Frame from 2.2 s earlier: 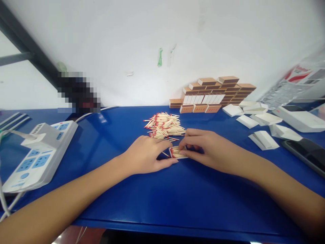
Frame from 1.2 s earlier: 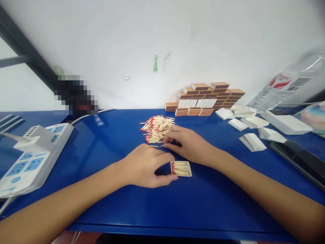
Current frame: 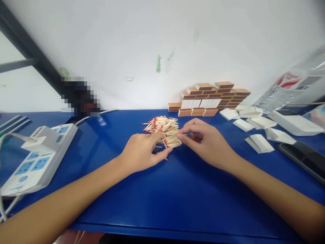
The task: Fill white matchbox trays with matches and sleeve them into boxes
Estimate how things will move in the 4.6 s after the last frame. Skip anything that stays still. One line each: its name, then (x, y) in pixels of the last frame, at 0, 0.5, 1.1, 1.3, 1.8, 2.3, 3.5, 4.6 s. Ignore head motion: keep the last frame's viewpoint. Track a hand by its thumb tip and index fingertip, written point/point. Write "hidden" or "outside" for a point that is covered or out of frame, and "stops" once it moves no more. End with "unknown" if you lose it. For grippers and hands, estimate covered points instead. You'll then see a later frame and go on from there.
white matchbox tray with matches: (172, 141) (166, 132) (173, 145) (173, 144) (168, 138) (169, 140) (174, 147) (172, 142)
red-tipped wooden match: hidden (168, 143) (174, 158) (174, 158) (170, 159) (180, 142) hidden hidden
left hand: (170, 148)/(164, 140) (162, 138)/(156, 131) (168, 150)/(166, 140) (169, 150)/(166, 140) (163, 142)/(158, 134) (166, 148)/(162, 139) (169, 152)/(168, 142) (168, 148)/(165, 137)
right hand: (178, 136)/(178, 138) (174, 142)/(176, 144) (181, 139)/(182, 142) (180, 142)/(181, 144) (174, 157)/(176, 158) (183, 141)/(182, 142) (178, 141)/(175, 142) (180, 138)/(183, 140)

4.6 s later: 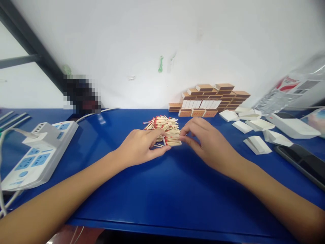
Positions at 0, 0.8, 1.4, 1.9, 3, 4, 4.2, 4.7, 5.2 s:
white matchbox tray with matches: (172, 141) (162, 122) (163, 125) (165, 126) (164, 128) (165, 130) (166, 130) (166, 130) (167, 134)
red-tipped wooden match: (158, 146) (158, 146) (158, 146) (156, 149) (183, 142) (187, 156) (186, 152) (181, 150) (183, 151)
red-tipped wooden match: hidden (163, 147) (170, 150) hidden (181, 156) (181, 156) (181, 158) (181, 151) (184, 152)
left hand: (168, 147)/(165, 136) (158, 128)/(154, 120) (160, 132)/(156, 122) (162, 133)/(157, 123) (162, 134)/(156, 125) (162, 136)/(157, 127) (163, 137)/(158, 127) (163, 137)/(158, 128) (164, 140)/(158, 131)
right hand: (180, 137)/(182, 139) (169, 146)/(170, 148) (174, 145)/(167, 149) (164, 150)/(166, 152) (186, 143)/(192, 149) (185, 150)/(194, 159) (179, 152)/(194, 160) (183, 151)/(190, 156) (186, 151)/(194, 156)

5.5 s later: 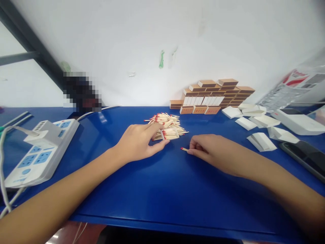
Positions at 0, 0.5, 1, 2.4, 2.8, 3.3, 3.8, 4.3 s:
white matchbox tray with matches: (171, 134) (175, 143) (175, 141) (177, 146) (178, 152) (178, 150) (176, 146) (175, 145)
red-tipped wooden match: (185, 150) (178, 143) hidden hidden hidden hidden hidden hidden
left hand: (166, 141)/(163, 130) (171, 150)/(168, 139) (172, 148)/(168, 137) (172, 154)/(169, 146) (174, 157)/(170, 149) (174, 157)/(171, 148) (172, 153)/(168, 144) (170, 151)/(166, 143)
right hand: (188, 149)/(196, 155) (185, 143)/(189, 146) (184, 144)/(188, 145) (192, 131)/(194, 135) (191, 131)/(194, 136) (186, 139)/(188, 144) (190, 148)/(185, 151) (188, 147)/(181, 150)

